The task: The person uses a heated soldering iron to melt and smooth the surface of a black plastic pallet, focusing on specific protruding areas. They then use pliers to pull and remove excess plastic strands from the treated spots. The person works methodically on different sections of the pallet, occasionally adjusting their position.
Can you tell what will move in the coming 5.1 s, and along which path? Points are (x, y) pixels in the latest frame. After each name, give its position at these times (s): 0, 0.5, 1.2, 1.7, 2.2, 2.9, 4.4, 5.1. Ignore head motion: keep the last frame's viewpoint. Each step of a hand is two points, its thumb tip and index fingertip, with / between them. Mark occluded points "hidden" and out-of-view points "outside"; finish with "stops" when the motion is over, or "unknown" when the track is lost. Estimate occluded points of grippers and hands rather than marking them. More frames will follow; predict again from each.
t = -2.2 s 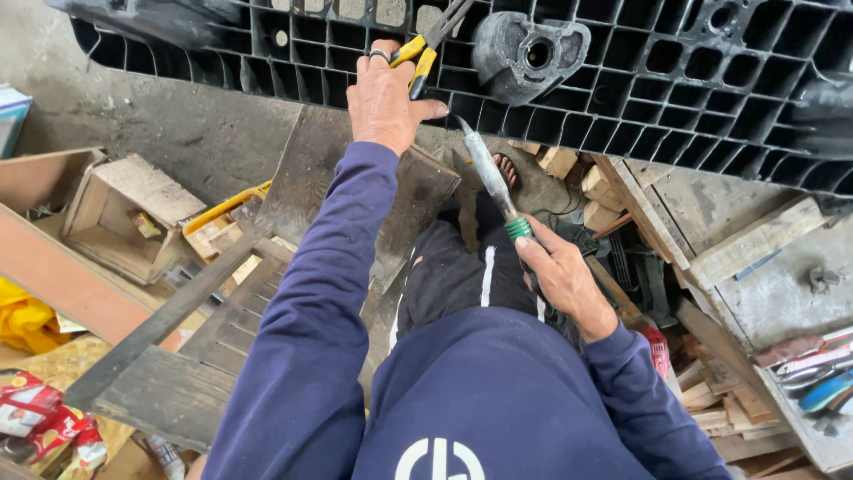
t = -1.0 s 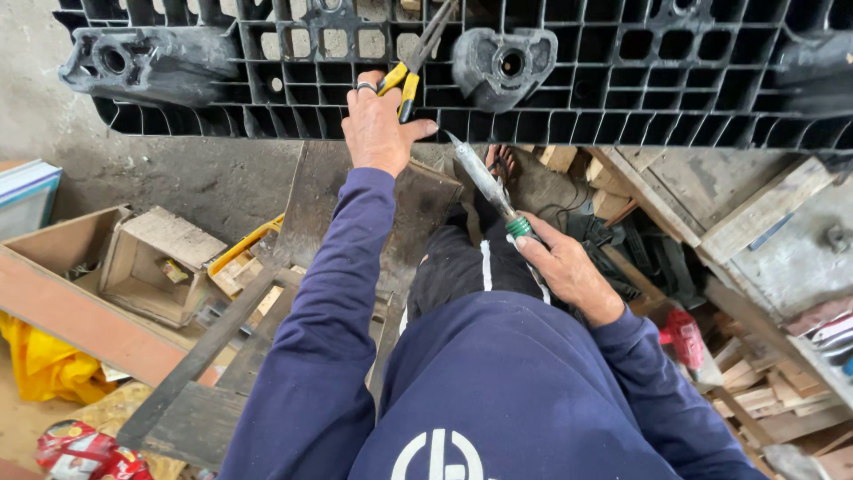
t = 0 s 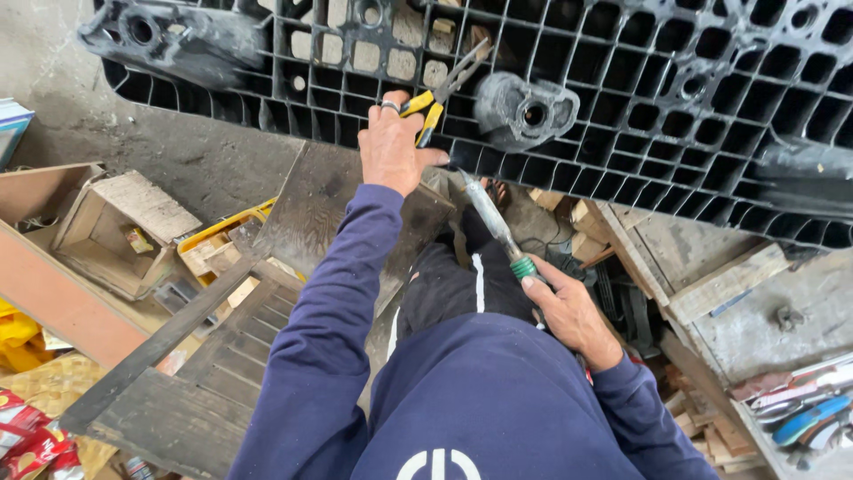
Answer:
green-handled soldering iron: (514, 253) (515, 254) (522, 250) (535, 238) (539, 232) (538, 233) (522, 171) (523, 161)
yellow-handled long-nose pliers: (439, 97) (434, 99) (437, 101) (438, 103) (437, 102) (437, 101) (463, 91) (463, 90)
left hand: (443, 161)/(422, 128) (439, 165)/(420, 131) (444, 166)/(422, 133) (444, 166)/(423, 133) (444, 168)/(425, 133) (443, 167)/(426, 132) (454, 152)/(447, 125) (455, 151)/(447, 124)
right hand: (525, 282)/(520, 256) (528, 277)/(517, 257) (536, 273)/(528, 252) (553, 260)/(546, 236) (557, 255)/(547, 230) (555, 259)/(551, 228) (559, 196)/(553, 151) (558, 187)/(556, 141)

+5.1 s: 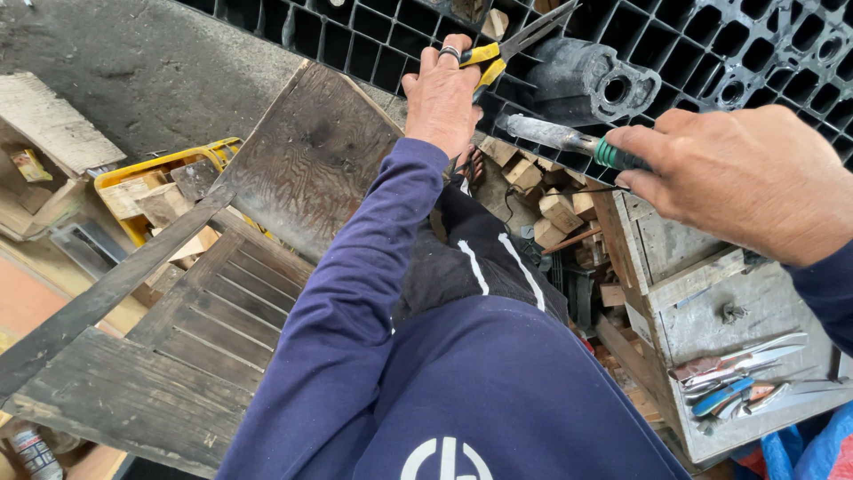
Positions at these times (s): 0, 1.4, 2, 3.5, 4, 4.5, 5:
green-handled soldering iron: (590, 147) (583, 163) (543, 254) (585, 175) (594, 158) (591, 168) (591, 170)
right hand: (628, 181)/(629, 132) (620, 198)/(620, 147) (538, 290)/(542, 257) (627, 223)/(609, 162) (638, 203)/(613, 149) (637, 214)/(611, 158) (644, 224)/(615, 154)

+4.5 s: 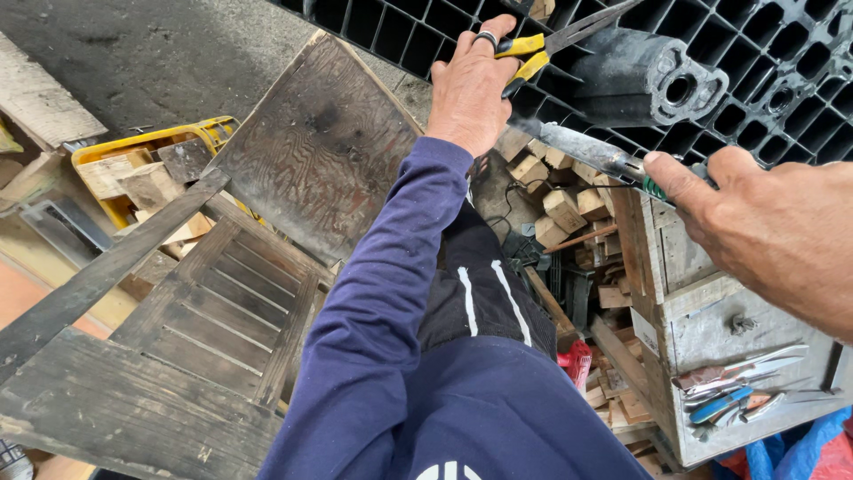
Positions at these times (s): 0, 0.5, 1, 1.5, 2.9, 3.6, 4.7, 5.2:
green-handled soldering iron: (634, 172) (634, 174) (635, 168) (632, 181) (633, 169) (660, 174) (638, 178) (620, 206)
right hand: (681, 224)/(656, 163) (688, 235)/(662, 159) (686, 220)/(662, 151) (698, 239)/(654, 168) (691, 222)/(660, 157) (692, 228)/(678, 166) (676, 232)/(661, 170) (642, 257)/(643, 204)

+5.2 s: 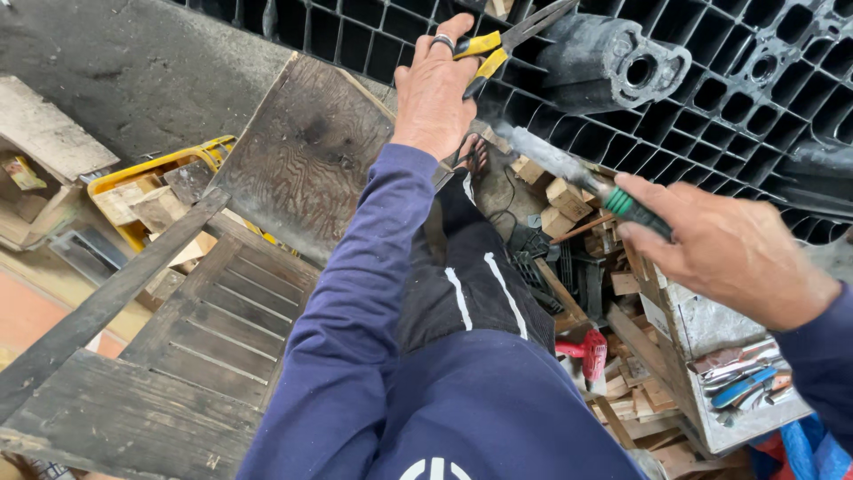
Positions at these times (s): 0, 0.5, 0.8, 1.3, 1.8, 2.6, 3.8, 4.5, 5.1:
green-handled soldering iron: (602, 191) (533, 250) (518, 244) (507, 240) (543, 241) (558, 213) (579, 238) (589, 217) (597, 191)
yellow-handled long-nose pliers: (504, 43) (493, 61) (485, 58) (473, 61) (472, 56) (471, 64) (443, 66) (400, 136) (425, 63)
left hand: (464, 107)/(481, 68) (460, 119)/(476, 74) (457, 120)/(474, 76) (450, 116)/(464, 78) (448, 117)/(460, 78) (448, 120)/(460, 80) (452, 115)/(445, 93) (420, 173)/(413, 157) (447, 113)/(427, 85)
right hand: (628, 241)/(627, 186) (533, 282)/(523, 263) (520, 276)/(516, 254) (515, 269)/(501, 253) (568, 260)/(523, 255) (590, 220)/(540, 242) (587, 266)/(578, 232) (602, 246)/(595, 206) (627, 237)/(629, 180)

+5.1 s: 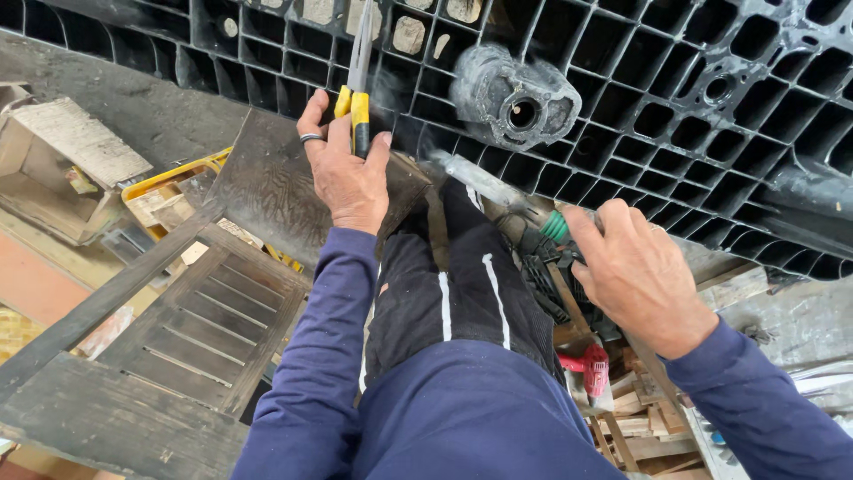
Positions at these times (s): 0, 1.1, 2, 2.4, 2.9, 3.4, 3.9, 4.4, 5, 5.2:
green-handled soldering iron: (540, 217) (495, 262) (403, 278) (468, 331) (718, 411) outside outside outside outside outside
yellow-handled long-nose pliers: (355, 93) (220, 134) (137, 231) (340, 325) outside outside outside outside outside outside
left hand: (386, 138)/(359, 114) (356, 144)/(332, 120) (286, 215)/(281, 198) (375, 265)/(401, 248) (627, 385)/(626, 363) (803, 428)/(797, 406) (840, 391)/(848, 377) outside/(847, 436) outside outside
right hand: (577, 269)/(570, 207) (523, 299)/(530, 249) (429, 306)/(432, 283) (453, 342)/(461, 321) (620, 380)/(626, 362) (787, 417)/(801, 421) (807, 372)/(832, 392) (802, 355)/(833, 380) (832, 352)/outside outside

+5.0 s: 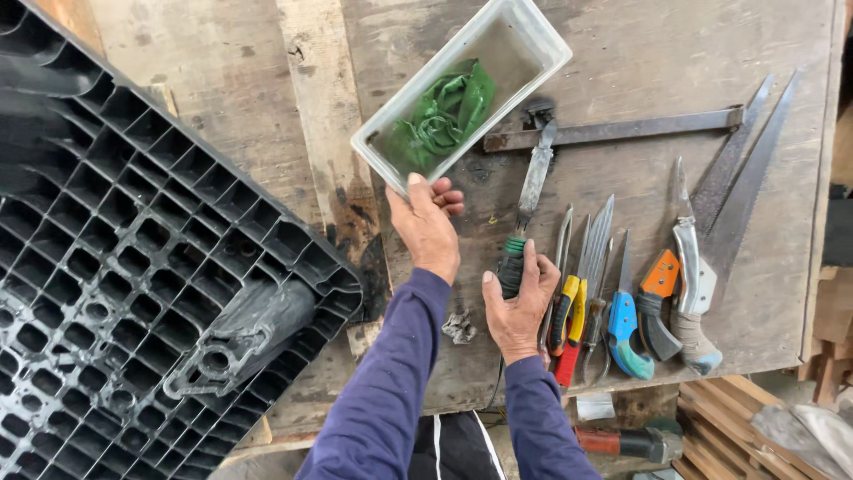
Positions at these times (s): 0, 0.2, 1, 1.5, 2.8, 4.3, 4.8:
green-handled soldering iron: (520, 232) (503, 217) (504, 371) stops
black plastic pallet: (113, 273) (113, 273) (113, 273) (113, 273) (113, 273) outside outside
clear rectangular tub with green contents: (461, 96) (442, 68) (450, 31) (449, 54) (412, 176) stops
left hand: (413, 174)/(414, 168) (372, 134)/(383, 130) (387, 68)/(346, 52) (414, 138)/(363, 102) (391, 326)/(400, 301) outside outside
right hand: (487, 276)/(530, 242) (481, 258)/(511, 224) (467, 59)/(438, 75) (468, 87)/(446, 97) (399, 410)/(396, 419) outside outside

